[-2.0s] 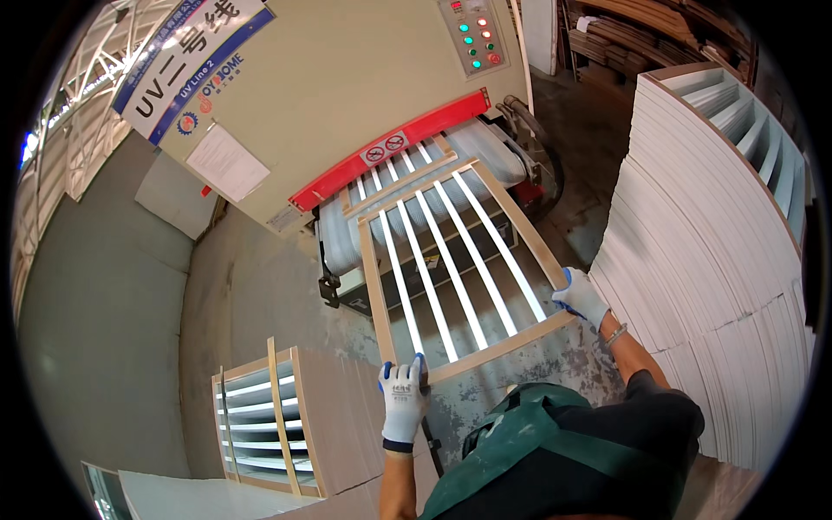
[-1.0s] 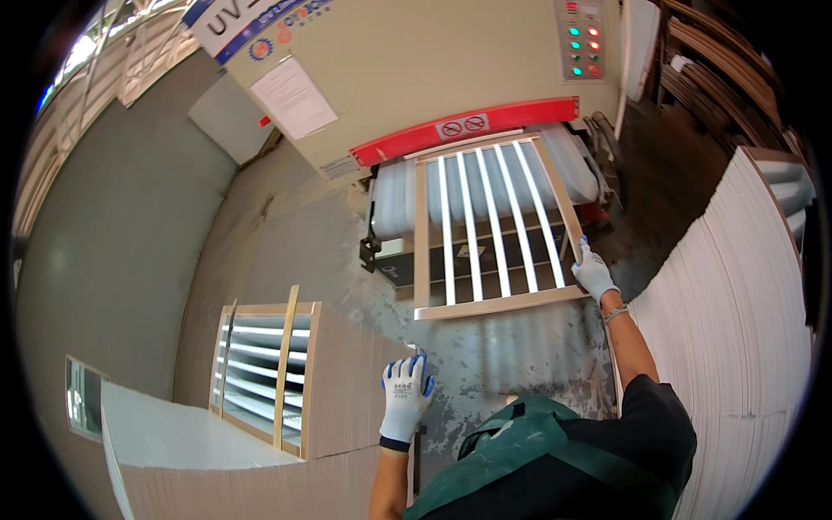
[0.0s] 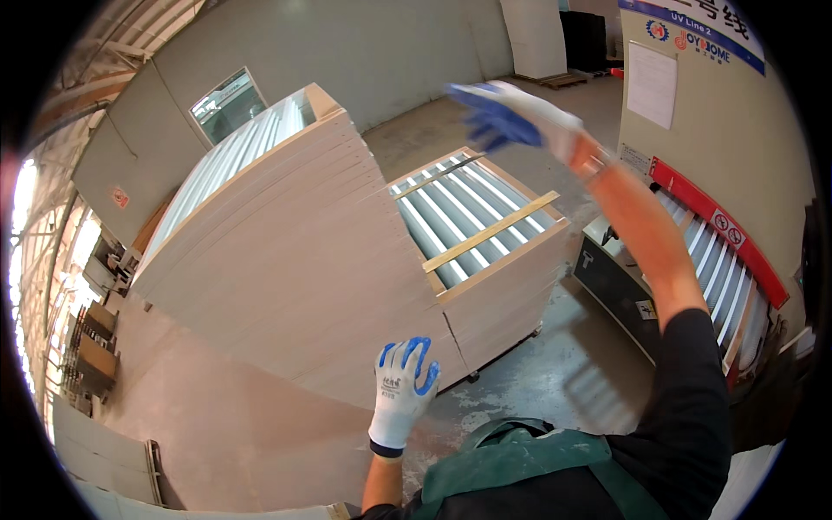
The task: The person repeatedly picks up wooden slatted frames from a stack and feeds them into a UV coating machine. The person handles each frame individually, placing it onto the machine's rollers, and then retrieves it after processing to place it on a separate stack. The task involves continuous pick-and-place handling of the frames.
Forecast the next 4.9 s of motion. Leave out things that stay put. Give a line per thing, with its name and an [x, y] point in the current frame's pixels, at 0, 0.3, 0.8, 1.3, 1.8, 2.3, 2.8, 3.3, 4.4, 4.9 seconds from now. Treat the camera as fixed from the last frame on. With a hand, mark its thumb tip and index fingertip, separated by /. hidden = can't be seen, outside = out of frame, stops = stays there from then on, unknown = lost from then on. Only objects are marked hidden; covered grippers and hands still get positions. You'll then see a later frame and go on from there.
wooden frame with white slats: [231, 159] [233, 165] [339, 146] [646, 233] [671, 329] [675, 318] [677, 304] [678, 294] [711, 238] [711, 238]
wooden frame with white slats: hidden hidden [244, 154] [244, 154] [244, 154] [244, 154] [244, 154] [244, 154] [244, 154] [358, 146]
left hand: [433, 367]/[426, 344] [403, 386]/[393, 365] [376, 372]/[348, 332] [477, 309]/[507, 285] [571, 340]/[576, 350] [579, 322]/[587, 336] [595, 321]/[603, 329] [540, 352]/[548, 357] [442, 340]/[455, 334] [319, 326]/[333, 281]
right hand: [463, 91]/[465, 108] [303, 120]/[321, 122] [539, 130]/[518, 110] [702, 361]/[715, 328] [671, 429]/[689, 418] [674, 409]/[697, 401] [683, 395]/[703, 386] [693, 376]/[711, 367] [301, 124]/[325, 134] [507, 119]/[493, 109]

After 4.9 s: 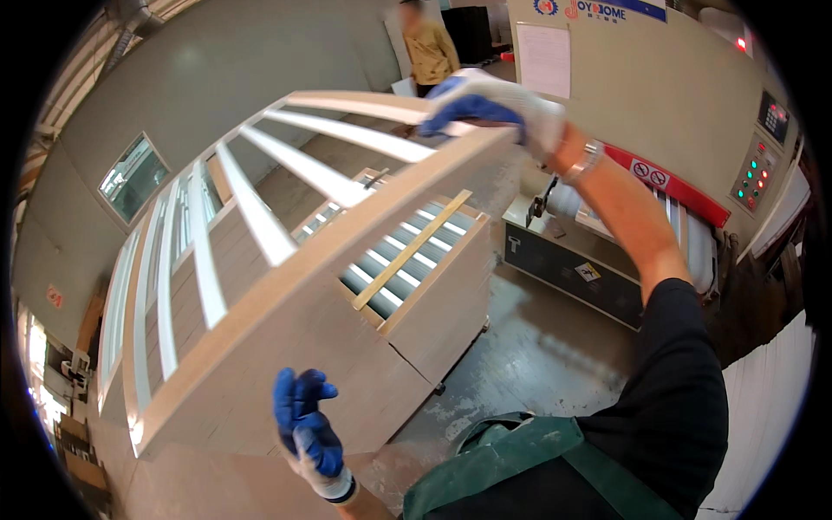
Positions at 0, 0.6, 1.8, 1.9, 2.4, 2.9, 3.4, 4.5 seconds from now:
wooden frame with white slats: [266, 201] [582, 244] [621, 277] [621, 274] [618, 261] [630, 242] [634, 209] [634, 209]
wooden frame with white slats: [120, 305] [120, 305] [120, 305] [120, 305] [120, 305] [120, 305] [120, 305] [264, 254]
left hand: [296, 436]/[287, 373] [478, 330]/[495, 314] [559, 314]/[568, 320] [561, 315]/[570, 320] [536, 340]/[545, 343] [500, 348]/[512, 345] [451, 357]/[462, 346] [303, 476]/[296, 378]
right hand: [443, 131]/[423, 122] [669, 338]/[676, 312] [670, 349]/[687, 331] [669, 346]/[686, 329] [669, 326]/[685, 311] [675, 305]/[683, 286] [505, 146]/[492, 145] [529, 149]/[508, 129]

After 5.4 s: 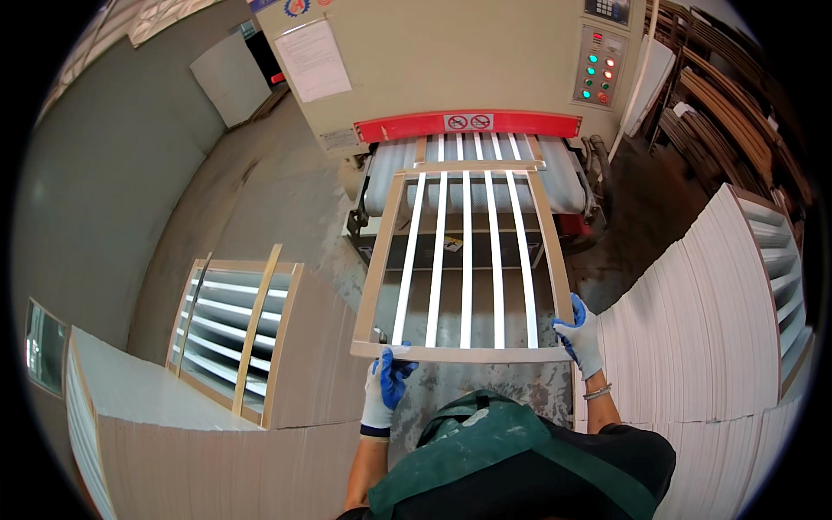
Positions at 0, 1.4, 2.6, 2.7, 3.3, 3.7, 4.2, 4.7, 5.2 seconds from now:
wooden frame with white slats: [465, 257] [468, 211] [450, 149] stops
wooden frame with white slats: [82, 429] [82, 429] hidden hidden [104, 423] [257, 199] [317, 196] [331, 164] [345, 155]
left hand: [383, 351]/[406, 349] [389, 364]/[404, 359] [281, 479]/[284, 459] [276, 482]/[278, 461] outside/[206, 484] [216, 336]/[238, 327] [255, 296]/[277, 306] [280, 266]/[298, 271] [288, 281]/[306, 283]
right hand: [555, 325]/[567, 297] [543, 253]/[550, 232] [92, 381]/[97, 361] [96, 375]/[97, 360] [312, 246]/[304, 225] [411, 255]/[422, 228] [439, 283]/[461, 263] [448, 247]/[476, 217] [449, 223]/[469, 198]

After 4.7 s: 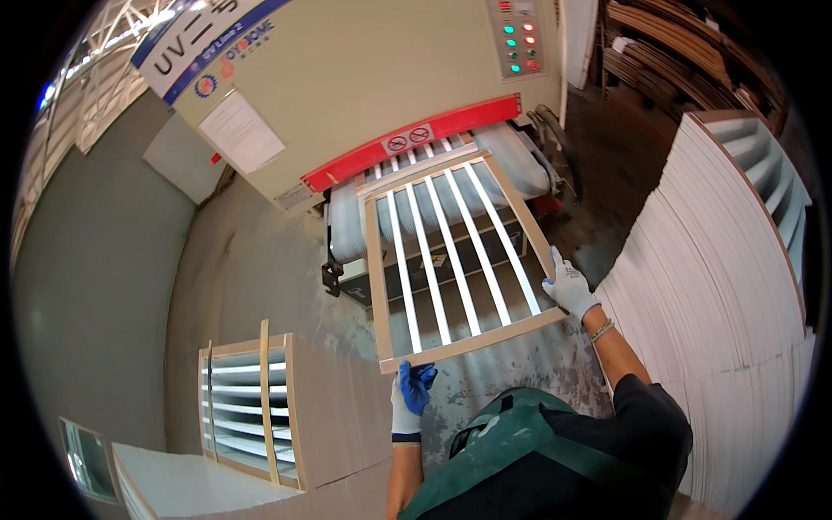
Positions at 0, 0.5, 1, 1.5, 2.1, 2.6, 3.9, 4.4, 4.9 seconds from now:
wooden frame with white slats: [455, 253] [431, 232] [410, 227] [276, 385] [276, 385] [276, 385] [276, 385] [276, 385] hidden
wooden frame with white slats: [130, 491] [130, 491] [130, 491] [130, 491] hidden [166, 506] [333, 263] [333, 243] [362, 220]
left hand: [400, 362]/[417, 358] [409, 371]/[423, 364] [392, 414]/[405, 402] [343, 475]/[350, 456] outside/[307, 517] outside [294, 364]/[314, 359] [303, 336]/[320, 332] [317, 357]/[330, 345]
right hand: [545, 282]/[556, 247] [528, 259]/[534, 229] [518, 228]/[517, 201] [343, 244]/[344, 233] [134, 482]/[139, 474] [182, 368]/[173, 360] [431, 295]/[439, 270] [433, 269]/[443, 234] [436, 235]/[441, 207]

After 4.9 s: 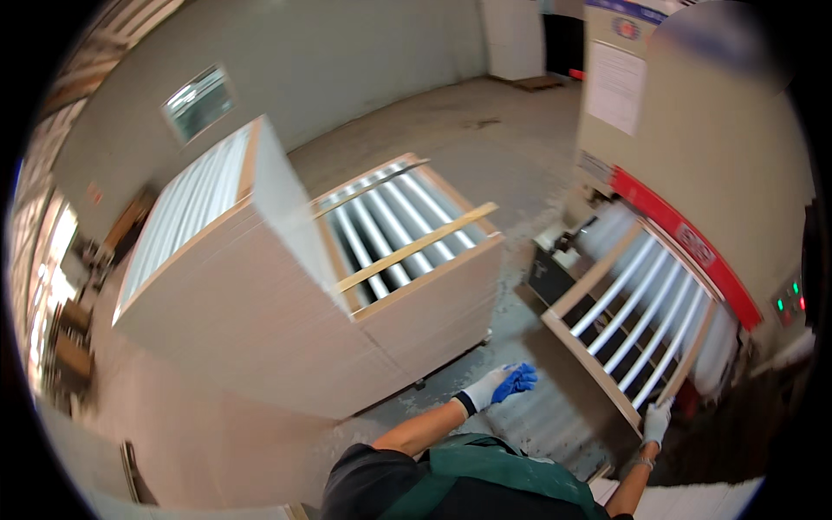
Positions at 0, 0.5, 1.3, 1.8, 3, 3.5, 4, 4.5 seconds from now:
wooden frame with white slats: [640, 318] [657, 303] [661, 239] [661, 239] [661, 239] [661, 239] [661, 239] hidden
wooden frame with white slats: [189, 208] [189, 208] [185, 208] [257, 203] [606, 328] [625, 326] [628, 303] [639, 290]
left hand: [520, 361]/[535, 366] [461, 362]/[477, 366] [356, 359]/[372, 350] [244, 381]/[258, 338] [482, 315]/[491, 330] [523, 331]/[531, 348] [508, 342]/[519, 352] [469, 346]/[484, 352]
right hand: [655, 403]/[676, 394] [672, 372]/[685, 360] [251, 175]/[275, 169] [418, 179]/[413, 160] [612, 431]/[624, 425] [634, 421]/[662, 414] [645, 393]/[670, 385] [663, 369]/[684, 358]

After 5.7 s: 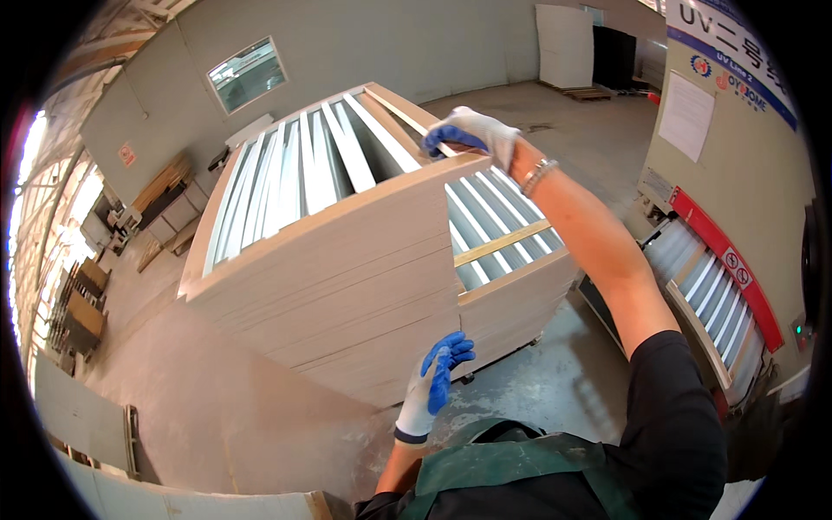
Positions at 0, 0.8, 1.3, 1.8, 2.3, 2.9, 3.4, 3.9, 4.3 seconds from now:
wooden frame with white slats: [312, 162] [695, 274] [693, 368] [701, 358] [705, 343] [699, 330] [703, 307] stops
wooden frame with white slats: hidden [316, 163] [316, 163] [316, 163] [316, 163] [316, 163] [316, 163] [289, 179] [366, 194]
left hand: [442, 351]/[461, 337] [531, 329]/[549, 318] [588, 369]/[595, 378] [610, 361]/[614, 374] [611, 357]/[617, 367] [551, 375]/[556, 384] [510, 371]/[523, 374] [461, 364]/[477, 360] [438, 356]/[455, 339]
right hand: [429, 139]/[437, 148] [690, 388]/[696, 375] [662, 460]/[668, 456] [676, 442]/[690, 439] [682, 428]/[698, 422] [693, 409]/[707, 403] [688, 310]/[696, 300] [374, 168]/[402, 171] [499, 172]/[502, 178]

